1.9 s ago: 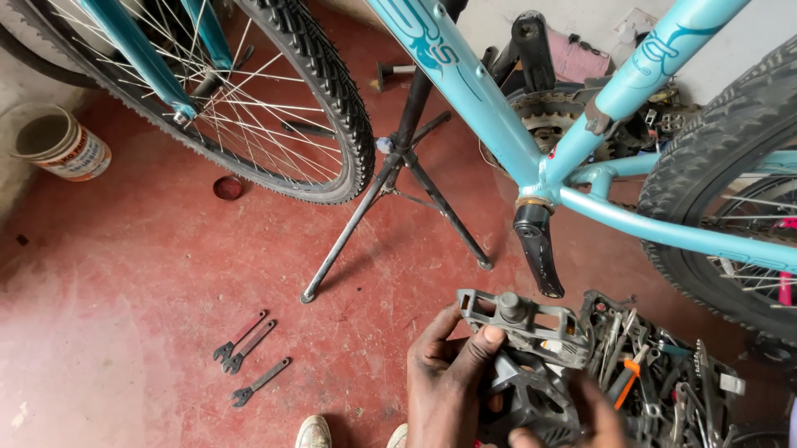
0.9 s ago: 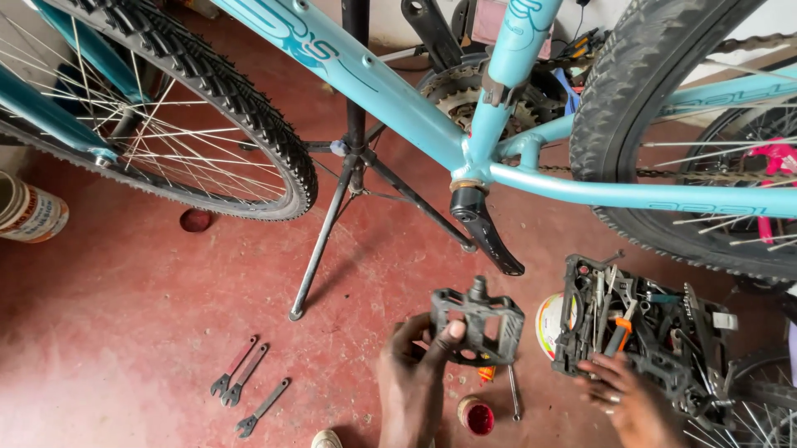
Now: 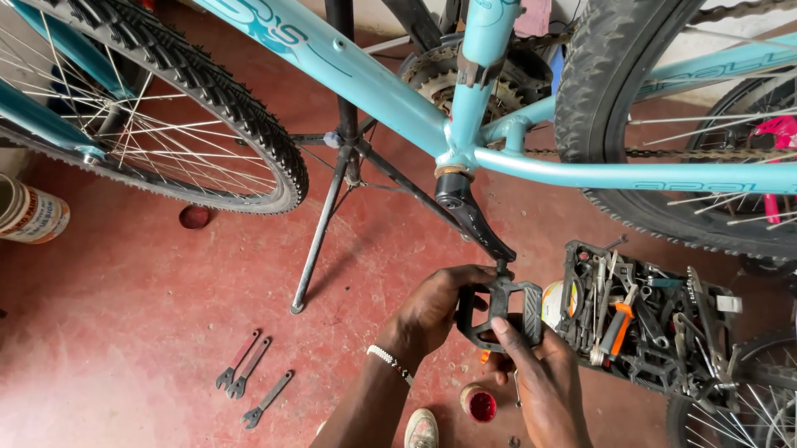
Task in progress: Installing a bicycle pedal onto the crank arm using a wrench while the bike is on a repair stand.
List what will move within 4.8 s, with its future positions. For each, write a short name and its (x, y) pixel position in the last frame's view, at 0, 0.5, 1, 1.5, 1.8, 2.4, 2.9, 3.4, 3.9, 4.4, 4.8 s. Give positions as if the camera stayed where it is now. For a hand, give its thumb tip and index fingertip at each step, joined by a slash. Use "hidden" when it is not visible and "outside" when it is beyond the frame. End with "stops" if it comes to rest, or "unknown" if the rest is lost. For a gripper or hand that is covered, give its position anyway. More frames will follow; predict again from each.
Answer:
left hand: (485, 272)/(504, 279) (494, 260)/(509, 269) (500, 262)/(502, 270) (500, 263)/(506, 265) (500, 265)/(501, 262) (503, 265)/(498, 266) (510, 266)/(502, 274) (503, 263)/(504, 281) (502, 258)/(508, 275) (510, 265)/(500, 283) (502, 262)/(500, 285)
right hand: (503, 327)/(490, 336) (509, 321)/(497, 328) (515, 320)/(501, 323) (516, 319)/(501, 319) (517, 321)/(503, 317) (516, 319)/(501, 317) stops

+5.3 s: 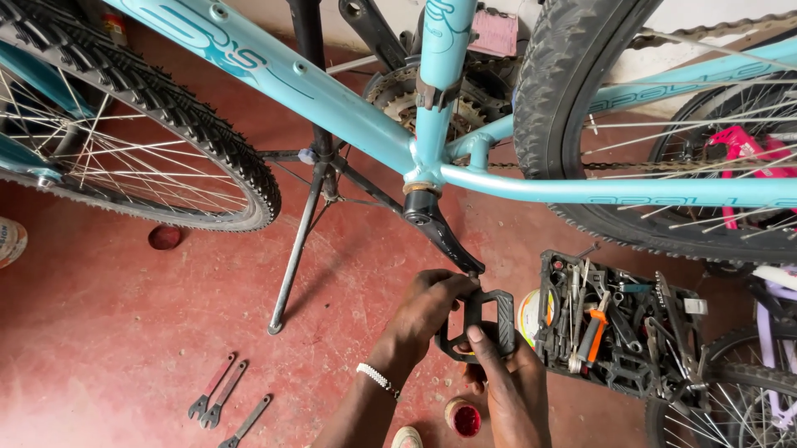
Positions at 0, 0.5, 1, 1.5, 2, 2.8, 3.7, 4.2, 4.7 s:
black bicycle pedal: (477, 325) (475, 317) (474, 319) (470, 323) (469, 319) (488, 322) (487, 319) (491, 325) (493, 323)
left hand: (470, 279)/(474, 292) (460, 274)/(476, 284) (459, 274)/(474, 281) (468, 280)/(467, 285) (459, 276)/(483, 283) (484, 277)/(487, 285) (484, 277)/(482, 286) (490, 282)/(485, 287) (489, 276)/(495, 292)
right hand: (477, 336)/(467, 337) (469, 342)/(477, 345) (473, 341)/(471, 344) (488, 345)/(471, 346) (497, 346)/(472, 339) (515, 354)/(472, 357) (507, 353)/(472, 343) (504, 356)/(472, 349) (506, 354)/(474, 350)

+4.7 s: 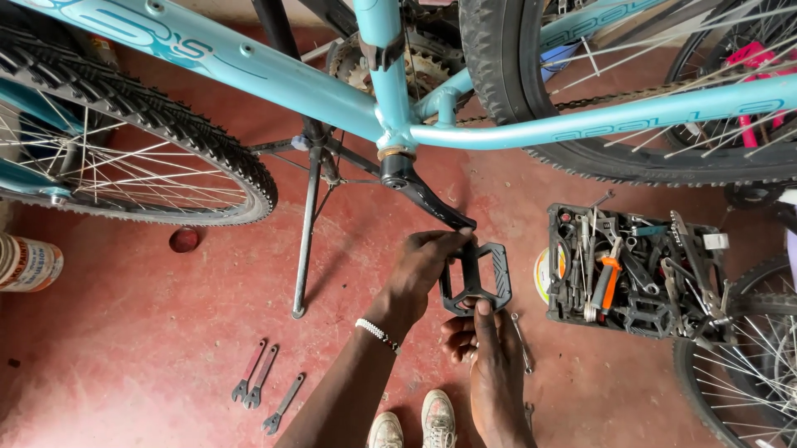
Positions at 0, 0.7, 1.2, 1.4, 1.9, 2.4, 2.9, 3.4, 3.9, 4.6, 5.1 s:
right hand: (488, 305)/(461, 306) (480, 306)/(457, 308) (473, 308)/(461, 315) (471, 308)/(459, 316) (471, 307)/(461, 318) (470, 306)/(459, 314) (473, 303)/(455, 311) (483, 302)/(454, 297) stops

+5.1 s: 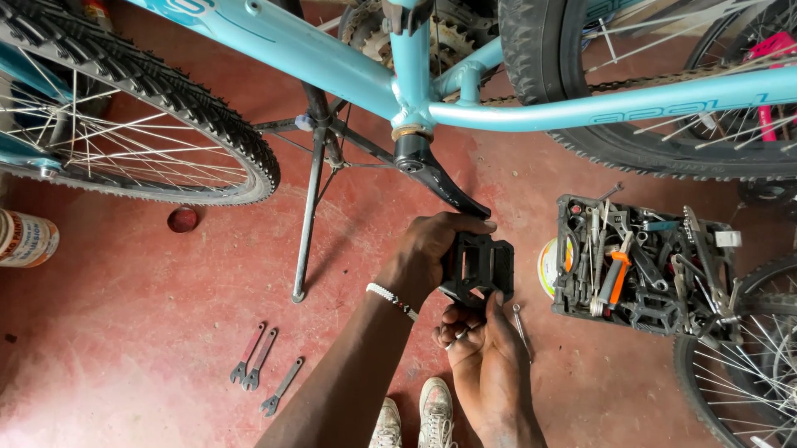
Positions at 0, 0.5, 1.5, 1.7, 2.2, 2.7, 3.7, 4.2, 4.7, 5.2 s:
left hand: (483, 227)/(482, 229) (464, 224)/(491, 233) (480, 227)/(482, 239) (476, 223)/(482, 239) (466, 222)/(483, 232) stops
right hand: (500, 299)/(475, 291) (500, 302)/(475, 293) (503, 298)/(473, 293) (501, 296)/(470, 291) (496, 297)/(469, 292) (493, 296)/(467, 295) (482, 295)/(466, 303) (478, 298)/(469, 306) (470, 299)/(469, 300) (465, 304)/(473, 296)

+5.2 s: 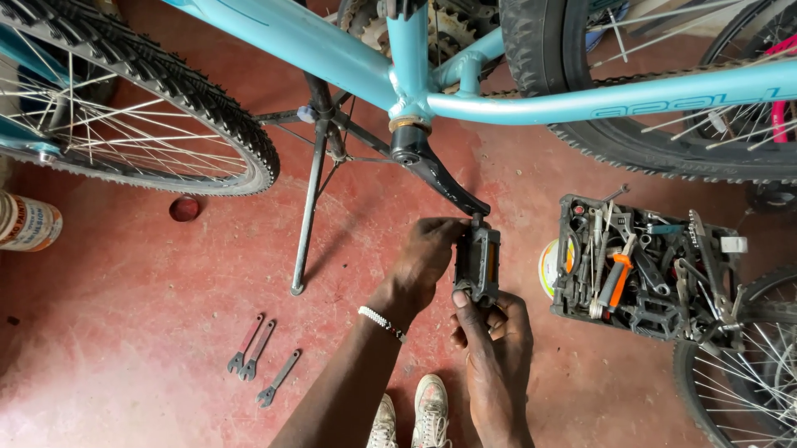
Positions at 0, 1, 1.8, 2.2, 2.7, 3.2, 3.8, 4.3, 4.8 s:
black bicycle pedal: (477, 264) (468, 398) (622, 357) (633, 292) (645, 262) stops
black bicycle pedal: (655, 316) (655, 316) (671, 312) (711, 322) outside outside (543, 428) (470, 407) (468, 409)
left hand: (464, 223)/(481, 232) (468, 385)/(459, 356) (670, 360)/(665, 345) (690, 295)/(664, 280) outside outside outside/(510, 426) outside/(364, 443) outside/(321, 442)
right hand: (461, 305)/(470, 297) (508, 425)/(491, 407) (670, 322)/(698, 301) (715, 332)/(727, 332) outside (792, 395)/outside outside/(609, 397) (576, 435)/(561, 401) (550, 380)/(513, 351)

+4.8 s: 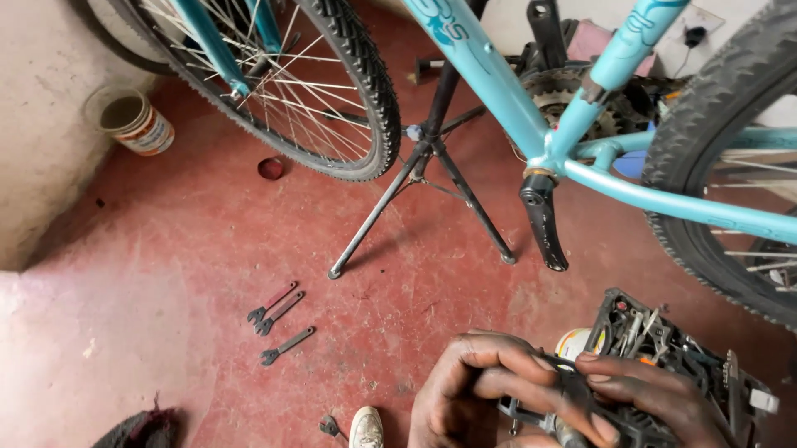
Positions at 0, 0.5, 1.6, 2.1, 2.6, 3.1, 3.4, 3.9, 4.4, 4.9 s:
black bicycle pedal: (573, 413) (569, 383) (560, 307) (555, 304) (549, 303) (560, 295) (562, 292) (564, 294) (568, 298) (574, 297)
left hand: (555, 438)/(530, 370) (579, 391)/(541, 336) (561, 265)/(570, 272) (564, 266)/(562, 266) (559, 265)/(560, 270) (574, 260)/(566, 264) (566, 255)/(558, 259) (566, 261)/(558, 268) stops
right hand: (629, 425)/(595, 391) (616, 389)/(587, 379) (574, 320)/(562, 308) (570, 313)/(553, 309) (564, 315)/(543, 306) (557, 313)/(542, 296) (574, 313)/(539, 311) (543, 310)/(529, 320) (553, 317)/(543, 315) (557, 319)/(548, 312)

